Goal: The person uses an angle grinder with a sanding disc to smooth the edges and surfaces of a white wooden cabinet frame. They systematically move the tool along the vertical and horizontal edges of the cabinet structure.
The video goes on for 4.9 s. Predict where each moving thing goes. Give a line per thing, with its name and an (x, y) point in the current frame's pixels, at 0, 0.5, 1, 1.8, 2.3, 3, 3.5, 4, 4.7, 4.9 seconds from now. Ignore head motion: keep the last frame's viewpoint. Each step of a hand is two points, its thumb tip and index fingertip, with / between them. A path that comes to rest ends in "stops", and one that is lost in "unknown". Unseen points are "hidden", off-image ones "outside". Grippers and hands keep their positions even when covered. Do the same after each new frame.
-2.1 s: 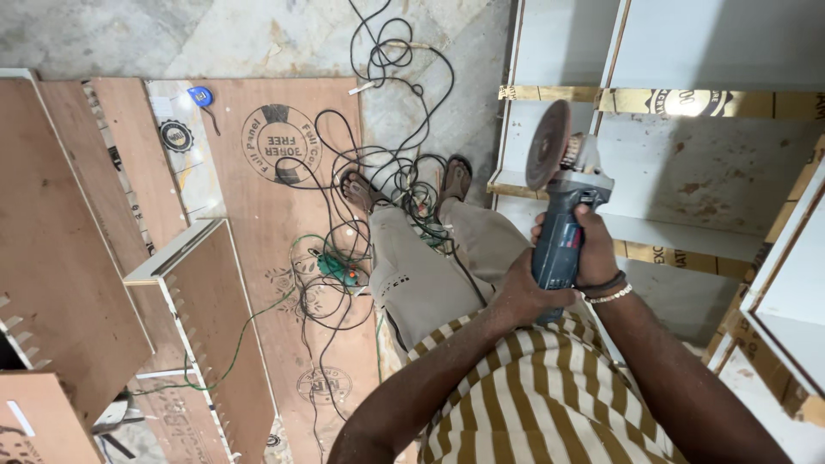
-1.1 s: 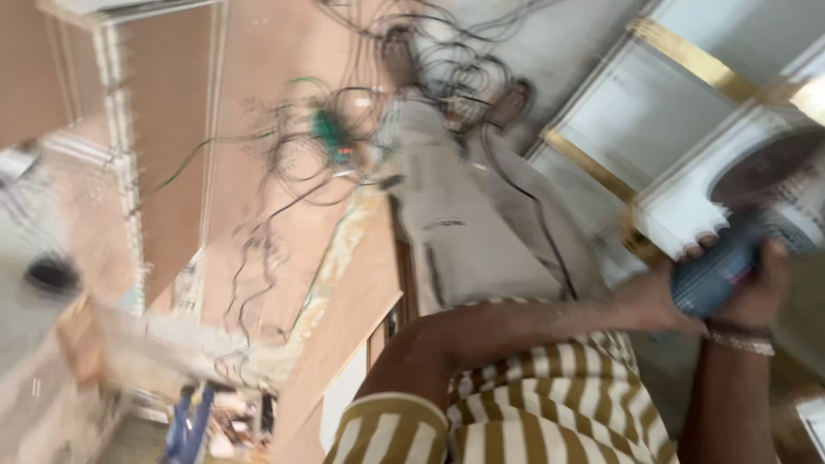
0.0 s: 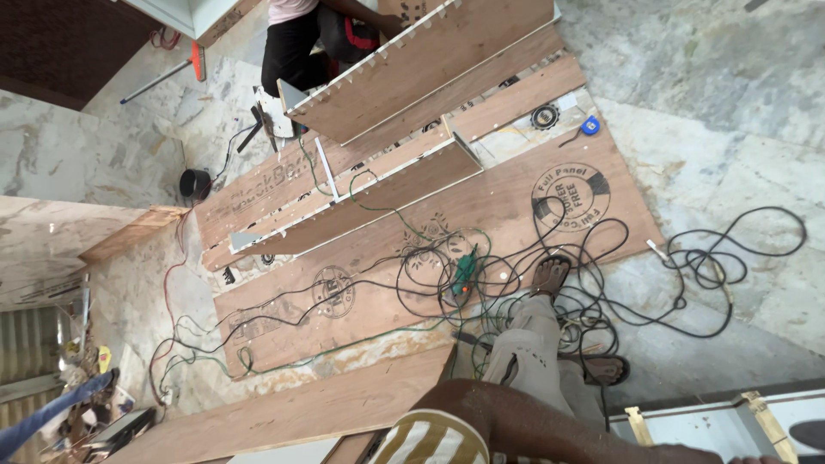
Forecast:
blue angle grinder with sanding disc: hidden (749, 404) (746, 348) (751, 421) (774, 462) outside outside outside outside outside
left hand: outside/(708, 459) (701, 438)/(698, 411) (669, 413)/(678, 370) outside/(676, 443) (543, 369)/(517, 337) outside/(663, 451) outside outside outside outside
right hand: (822, 419)/(772, 394) (809, 385)/(763, 364) (775, 359)/(740, 331) (788, 434)/(739, 408) outside/(791, 433) outside/(763, 449) outside outside outside outside

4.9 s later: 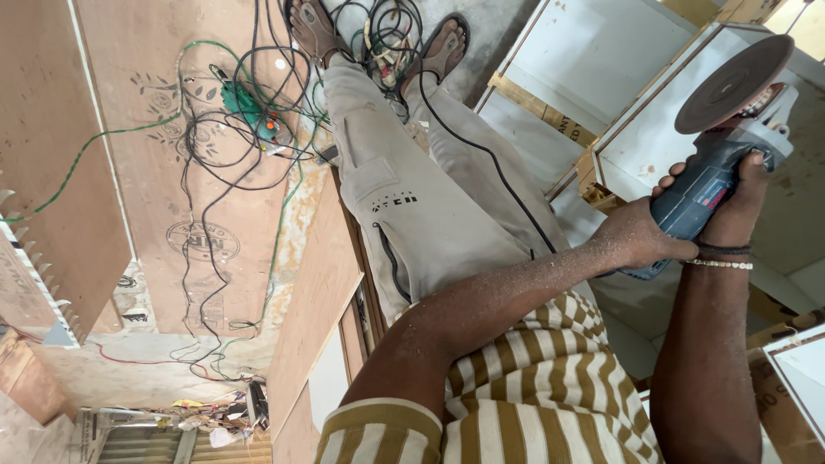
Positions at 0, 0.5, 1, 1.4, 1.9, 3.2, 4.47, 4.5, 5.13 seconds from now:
blue angle grinder with sanding disc: (712, 168) (711, 161) (710, 161) (709, 159) (708, 155) (698, 159) (698, 150) (697, 155) (697, 157)
left hand: (690, 259)/(663, 220) (690, 253)/(663, 211) (689, 251)/(662, 211) (690, 249)/(663, 213) (689, 246)/(662, 211) (681, 248)/(656, 211) (677, 237)/(655, 211) stops
right hand: (760, 159)/(695, 162) (760, 154)/(696, 155) (761, 154)/(695, 158) (761, 152)/(696, 151) (760, 149)/(695, 149) (750, 153)/(688, 150) stops

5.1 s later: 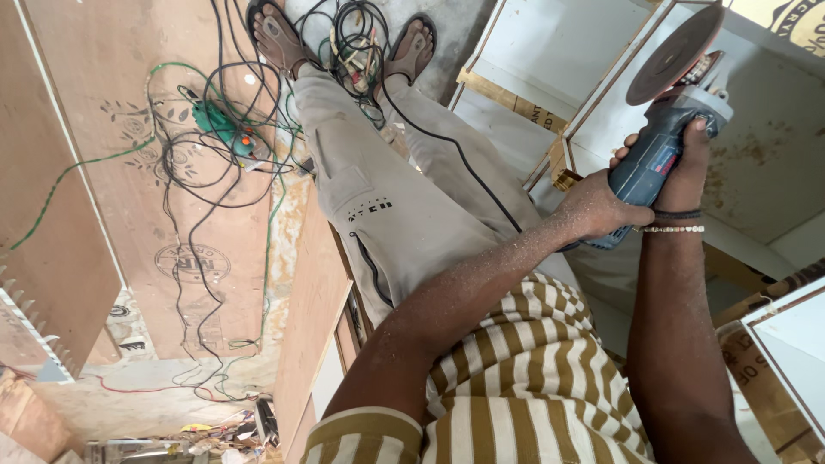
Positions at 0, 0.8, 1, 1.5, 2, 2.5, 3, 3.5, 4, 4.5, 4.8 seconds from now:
blue angle grinder with sanding disc: (660, 137) (662, 132) (662, 129) (658, 141) (654, 142) (641, 157) (595, 166) (554, 150) (527, 147) (549, 156) (566, 144)
left hand: (649, 223)/(625, 193) (649, 217)/(628, 189) (651, 214)/(629, 189) (645, 225)/(620, 201) (644, 223)/(624, 204) (628, 240)/(607, 200) (581, 263)/(559, 247) (536, 250)/(503, 204) (531, 143)/(518, 139) (566, 168)/(548, 140) (599, 137)/(557, 126)
right hand: (709, 122)/(649, 126) (710, 121)/(652, 122) (711, 118)/(652, 123) (700, 127)/(645, 131) (689, 126)/(644, 128) (681, 148)/(624, 142) (634, 168)/(572, 150) (522, 174)/(525, 158) (502, 184)/(498, 161) (523, 198)/(512, 158) (546, 180)/(532, 141)

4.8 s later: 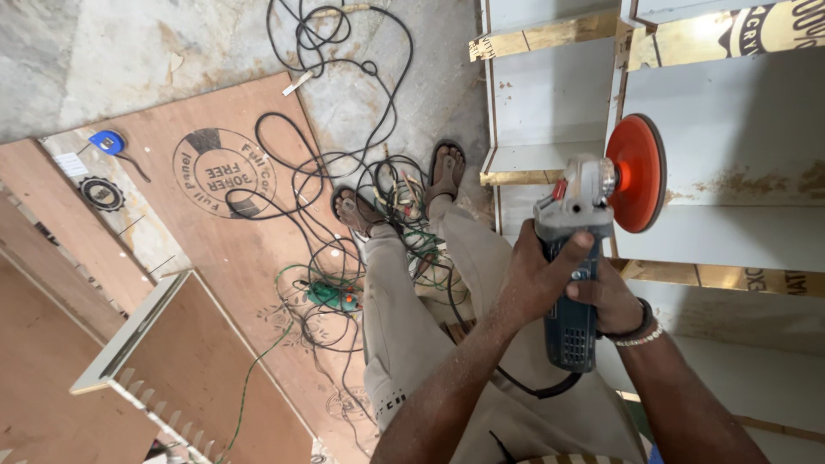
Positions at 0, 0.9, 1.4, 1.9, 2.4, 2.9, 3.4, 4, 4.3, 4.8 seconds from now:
blue angle grinder with sanding disc: (576, 242) (583, 201) (586, 195) (594, 205) (589, 198) (583, 207) (564, 202) stops
left hand: (589, 242)/(558, 227) (589, 189)/(565, 182) (591, 185)/(568, 180) (602, 203)/(573, 187) (597, 192)/(571, 175) (591, 201)/(567, 196) (579, 192)/(574, 190) (572, 190)/(568, 187) stops
right hand: (573, 286)/(551, 239) (574, 240)/(556, 204) (573, 232)/(558, 194) (579, 248)/(565, 201) (577, 240)/(563, 194) (575, 249)/(560, 209) (545, 242)/(532, 227) (547, 242)/(531, 223) stops

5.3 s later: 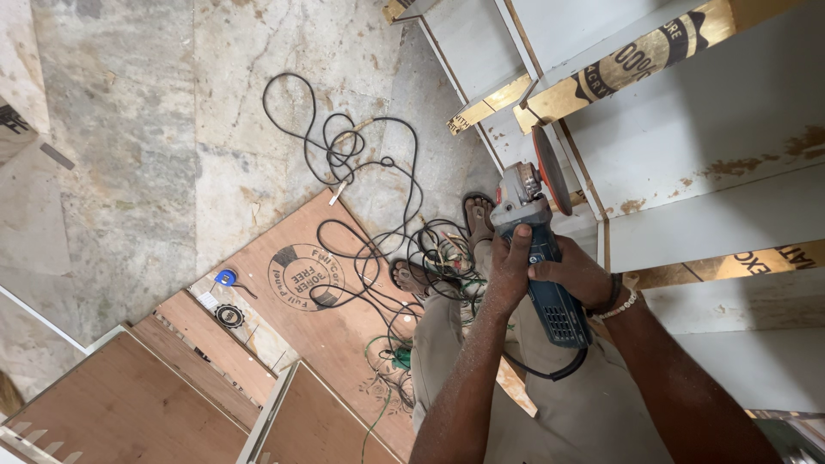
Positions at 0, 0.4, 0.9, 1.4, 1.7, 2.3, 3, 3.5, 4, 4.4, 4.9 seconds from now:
blue angle grinder with sanding disc: (536, 232) (536, 232) (546, 255) (547, 240) (544, 237) (547, 233) (582, 244) (618, 287) (622, 237) (637, 215) (633, 206)
left hand: (523, 227)/(532, 215) (523, 224)/(532, 217) (535, 247)/(549, 240) (536, 232)/(542, 221) (534, 229)/(543, 219) (535, 227)/(544, 215) (604, 355)/(584, 329) (612, 387)/(643, 369) (663, 348)/(637, 286) (688, 325)/(667, 280) (683, 319)/(658, 273)
right hand: (532, 271)/(523, 254) (534, 269)/(524, 254) (546, 291)/(539, 274) (549, 274)/(543, 260) (547, 271)/(541, 258) (548, 268)/(540, 251) (556, 285)/(558, 276) (605, 313)/(592, 283) (601, 269)/(612, 250) (613, 246)/(620, 230) (610, 238)/(617, 224)

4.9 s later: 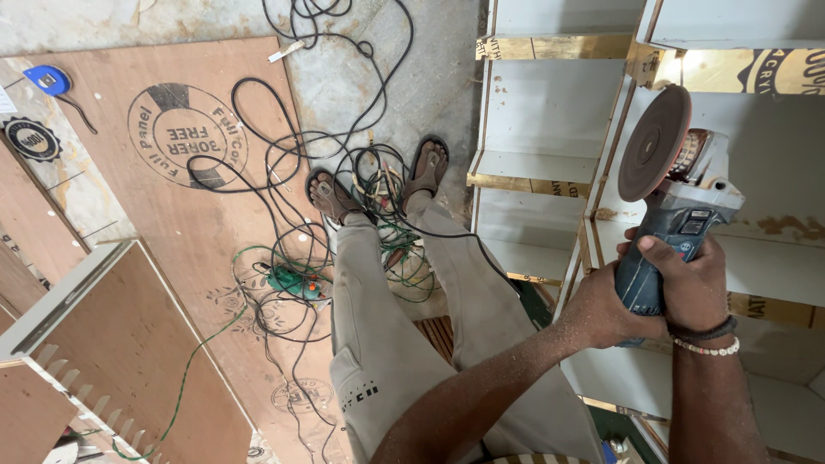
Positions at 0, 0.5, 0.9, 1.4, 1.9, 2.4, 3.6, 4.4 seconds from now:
blue angle grinder with sanding disc: (673, 218) (676, 216) (675, 215) (679, 227) (634, 243) (545, 352) (666, 342) (523, 385)
left hand: (666, 333)/(641, 285) (671, 331)/(648, 283) (667, 329)/(646, 283) (670, 340)/(646, 286) (631, 356)/(607, 290) outside/(498, 410) outside/(561, 385) outside/(333, 372)
right hand: (646, 239)/(647, 228) (647, 237)/(652, 227) (646, 236)/(653, 224) (650, 250)/(652, 241) (609, 270)/(604, 262) (588, 344)/(517, 331) (704, 298)/(631, 274) (574, 386)/(523, 324)

